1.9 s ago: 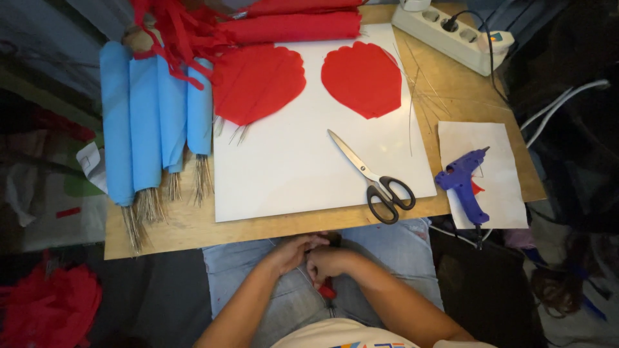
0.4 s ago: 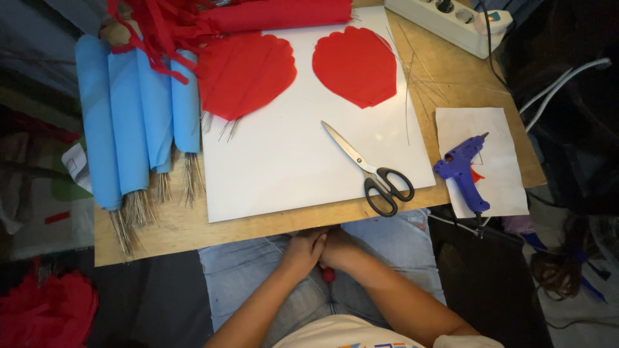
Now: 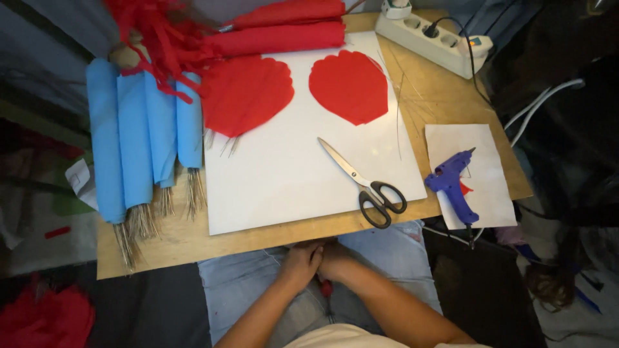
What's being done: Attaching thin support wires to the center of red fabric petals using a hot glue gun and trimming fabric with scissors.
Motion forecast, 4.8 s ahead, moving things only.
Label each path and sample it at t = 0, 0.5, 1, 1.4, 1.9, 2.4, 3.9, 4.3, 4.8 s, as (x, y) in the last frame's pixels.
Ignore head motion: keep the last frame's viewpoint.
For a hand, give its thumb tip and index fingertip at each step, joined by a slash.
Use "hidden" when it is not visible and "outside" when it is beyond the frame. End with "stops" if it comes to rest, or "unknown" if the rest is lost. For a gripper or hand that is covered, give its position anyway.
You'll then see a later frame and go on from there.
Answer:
narrow red fabric strip: (326, 287) (327, 289) (325, 290) (326, 295) (309, 302) hidden hidden (319, 271) (327, 225)
narrow red fabric strip: hidden hidden hidden hidden hidden hidden hidden (336, 260) (337, 225)
left hand: (321, 250)/(326, 240) (324, 247)/(324, 246) (318, 246)/(319, 241) (326, 244)/(328, 245) (342, 242)/(330, 249) (319, 268)/(335, 239) (355, 275)/(383, 255) (350, 235)/(351, 212) (338, 208)/(335, 200)
right hand: (310, 269)/(317, 270) (312, 269)/(318, 275) (303, 262)/(315, 277) (313, 270)/(313, 268) (296, 319)/(294, 315) (301, 305)/(295, 312) (286, 293)/(294, 293) (355, 225)/(364, 222) (357, 209)/(349, 205)

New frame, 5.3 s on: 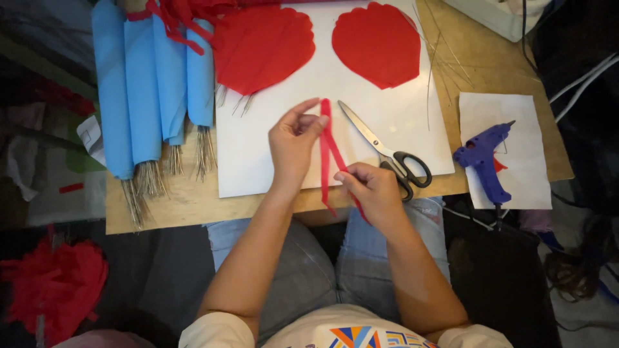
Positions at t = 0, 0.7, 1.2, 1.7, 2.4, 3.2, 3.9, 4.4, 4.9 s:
narrow red fabric strip: (325, 159) (314, 171) (317, 163) (317, 163) (317, 163) (317, 163) (317, 163) (309, 154) (332, 186)
narrow red fabric strip: (339, 161) (340, 160) (337, 197) (337, 201) (344, 204) (340, 213) (280, 199) (286, 196) (298, 282)
left hand: (328, 119)/(318, 100) (319, 124)/(301, 139) (334, 173)/(338, 162) (344, 218)/(333, 206) (348, 204)/(344, 203) (337, 185)/(337, 183) (276, 192)/(276, 193) (282, 195)/(282, 173) (330, 218)/(328, 213)
right hand: (339, 173)/(339, 181) (346, 189)/(341, 197) (326, 224)/(322, 227) (334, 238)/(328, 223) (362, 245)/(362, 211) (336, 240)/(343, 245) (333, 241)/(336, 239) (302, 195)/(306, 161) (333, 206)/(332, 195)

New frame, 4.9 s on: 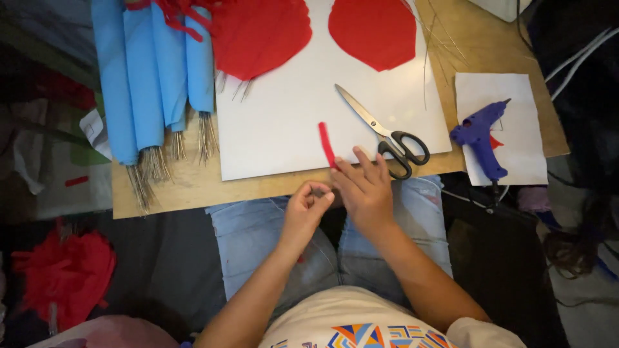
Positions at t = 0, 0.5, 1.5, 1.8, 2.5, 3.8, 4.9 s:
narrow red fabric strip: (331, 159) (340, 190) (364, 183) (363, 183) (394, 189) (289, 114) (317, 132)
narrow red fabric strip: (301, 257) hidden hidden hidden hidden (354, 199) (310, 159)
left hand: (331, 195)/(329, 190) (353, 167)/(357, 184) (375, 200)/(370, 217) (370, 198)/(374, 213) (374, 219)/(362, 238) (364, 191)/(366, 189) (328, 153)/(316, 120)
right hand: (333, 182)/(332, 171) (357, 223)/(346, 192) (357, 172)/(360, 170) (353, 188)/(360, 151) (429, 146)/(444, 127) (368, 177)/(368, 172) (334, 129)/(337, 129)

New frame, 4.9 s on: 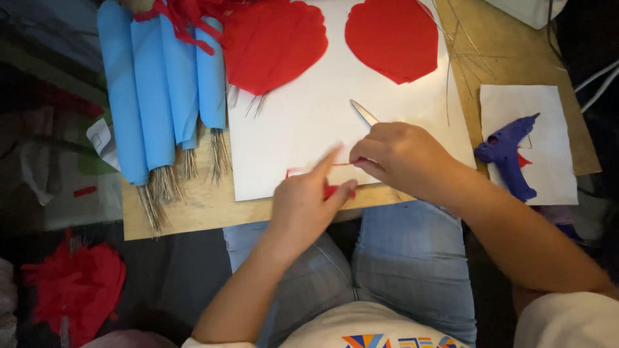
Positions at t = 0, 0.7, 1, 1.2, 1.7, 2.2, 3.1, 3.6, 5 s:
narrow red fabric strip: (340, 164) (379, 191) (388, 198) (397, 200) (411, 173) (399, 181) (353, 192) (343, 236) (361, 228)
narrow red fabric strip: (332, 192) (349, 249) (357, 260) (355, 282) (354, 222) (288, 134) stops
left hand: (352, 187)/(337, 150) (380, 188)/(396, 203) (395, 204)/(397, 227) (395, 235)/(388, 254) (348, 221)/(344, 228) (364, 155)/(367, 140) (353, 181)/(348, 170) (336, 220)/(347, 216) (356, 234)/(365, 233)
right hand: (358, 160)/(360, 160) (391, 175)/(374, 175) (385, 171)/(383, 171) (396, 143)/(394, 140) (420, 142)/(425, 140) (407, 158)/(408, 157) (476, 147)/(465, 147) (508, 141)/(496, 140) (520, 151)/(531, 144)

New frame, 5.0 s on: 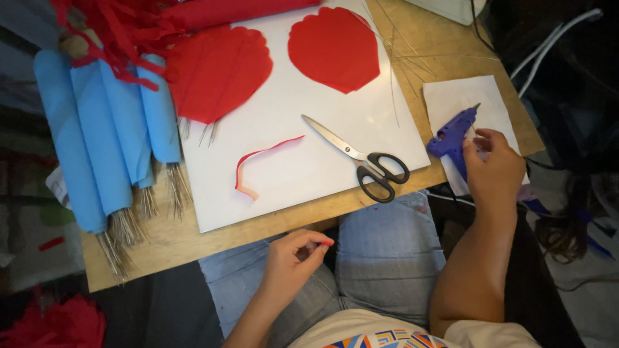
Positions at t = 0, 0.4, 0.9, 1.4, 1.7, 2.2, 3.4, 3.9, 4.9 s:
narrow red fabric strip: (327, 242) (311, 247) (315, 251) (316, 250) (325, 252) (349, 257) (313, 219) (294, 197) (326, 190)
left hand: (324, 248)/(331, 245) (320, 241)/(314, 245) (318, 242)/(320, 242) (318, 241)/(320, 244) (318, 244)/(319, 251) (353, 258)/(354, 256) (306, 176)/(309, 175) (279, 162)/(284, 160) (317, 242)/(324, 235)
right hand: (468, 142)/(478, 134) (467, 142)/(482, 129) (470, 140)/(491, 126) (469, 141)/(492, 126) (468, 141)/(490, 126) (499, 137)/(509, 127) (309, 228)/(301, 246) (322, 240)/(315, 244) (343, 127)/(342, 127)

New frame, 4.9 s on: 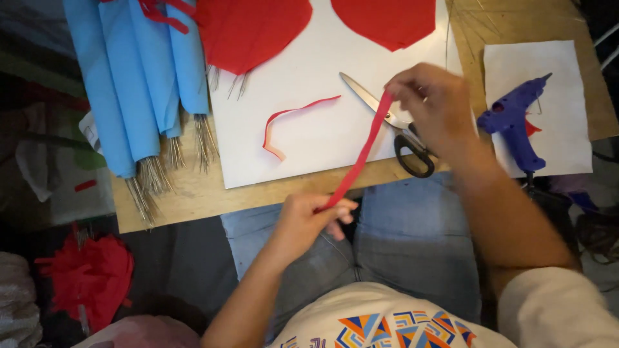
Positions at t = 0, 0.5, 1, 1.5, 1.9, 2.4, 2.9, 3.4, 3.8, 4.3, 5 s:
black-handled scissors: (399, 125) (399, 125) (399, 125) (394, 120) (398, 132) (400, 129) (405, 122) (404, 118) (436, 35) outside outside
narrow red fabric strip: (364, 157) (357, 148) (420, 116) hidden hidden hidden hidden hidden hidden hidden hidden
narrow red fabric strip: (275, 115) (308, 102) (300, 108) (330, 111) (204, 47) stops
red scalloped fabric petal: (384, 12) (384, 12) (384, 12) (384, 12) (384, 12) outside outside outside outside (344, 106) (338, 110)
left hand: (348, 211)/(354, 205) (302, 106)/(299, 106) (323, 75)/(323, 75) (322, 122)/(333, 116) (326, 18)/(309, 0) (395, 46)/(396, 42) (395, 30)/(393, 14) outside (359, 40)/(358, 53) (362, 167)/(369, 132) (361, 128)/(343, 78)
right hand: (392, 86)/(391, 87) (354, 98)/(353, 88) (434, 91)/(433, 84) (389, 79)/(395, 65) (399, 137)/(398, 117) (397, 139)/(399, 115) (405, 132)/(407, 112) (407, 123)/(409, 98) (434, 52)/(447, 35) outside (475, 30)/(484, 30)

